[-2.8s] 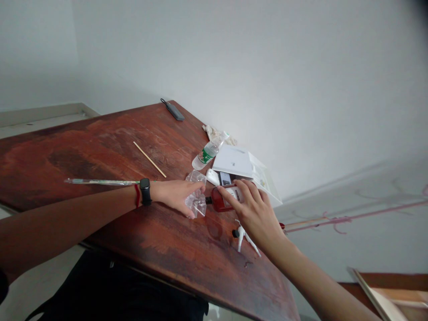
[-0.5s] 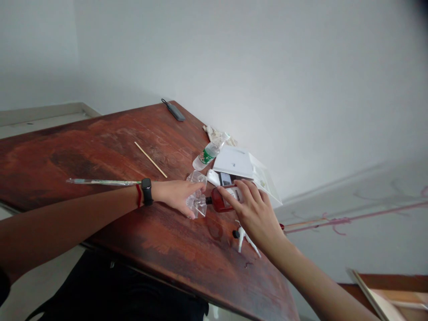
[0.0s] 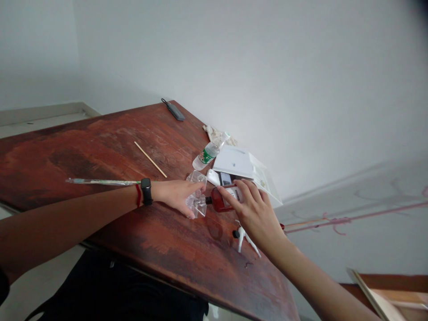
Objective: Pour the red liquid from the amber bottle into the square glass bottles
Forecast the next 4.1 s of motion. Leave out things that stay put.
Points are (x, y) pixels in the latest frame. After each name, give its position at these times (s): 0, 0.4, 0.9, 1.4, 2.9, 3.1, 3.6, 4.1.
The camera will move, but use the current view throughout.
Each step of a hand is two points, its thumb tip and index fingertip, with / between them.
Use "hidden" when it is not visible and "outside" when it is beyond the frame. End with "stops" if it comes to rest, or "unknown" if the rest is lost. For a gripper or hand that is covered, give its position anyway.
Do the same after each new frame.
left hand: (193, 220)/(203, 196) (193, 220)/(203, 197) (192, 220)/(202, 196) (192, 219)/(203, 196) (193, 219)/(204, 194) (193, 219)/(208, 190) (194, 219)/(210, 184) (195, 219)/(211, 185)
right hand: (237, 204)/(220, 187) (238, 204)/(220, 187) (238, 203)/(219, 187) (238, 205)/(221, 188) (232, 212)/(224, 190) (232, 213)/(223, 189) (220, 214)/(224, 190) (216, 209)/(229, 196)

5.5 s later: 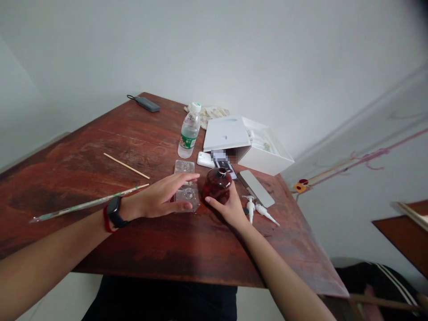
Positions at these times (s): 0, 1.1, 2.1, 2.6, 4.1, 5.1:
square glass bottle: (187, 197) (187, 197) (187, 197) (187, 197) (188, 206) (190, 209)
left hand: (194, 209)/(200, 178) (171, 167)/(170, 192) (180, 167)/(176, 181) (186, 177)/(182, 187) (184, 226)/(196, 191) (185, 232)/(199, 195)
right hand: (206, 198)/(218, 176) (216, 200)/(227, 168) (233, 189)/(235, 196) (240, 178)/(242, 197) (226, 183)/(228, 197) (211, 200)/(226, 170)

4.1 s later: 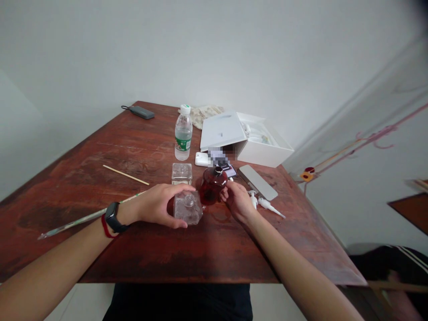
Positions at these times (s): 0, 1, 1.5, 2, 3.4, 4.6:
amber bottle: (213, 185) (214, 185) (213, 185) (207, 183) (210, 175) (210, 175)
square glass bottle: (188, 208) (189, 211) (190, 214) (191, 216) (191, 211) (226, 196)
left hand: (185, 228)/(195, 192) (186, 234)/(197, 195) (188, 239)/(199, 199) (188, 243)/(200, 202) (190, 238)/(200, 193) (204, 218)/(203, 171)
right hand: (223, 181)/(227, 194) (211, 199)/(223, 167) (207, 201)/(216, 173) (203, 202)/(213, 172) (202, 237)/(197, 201) (226, 222)/(227, 180)

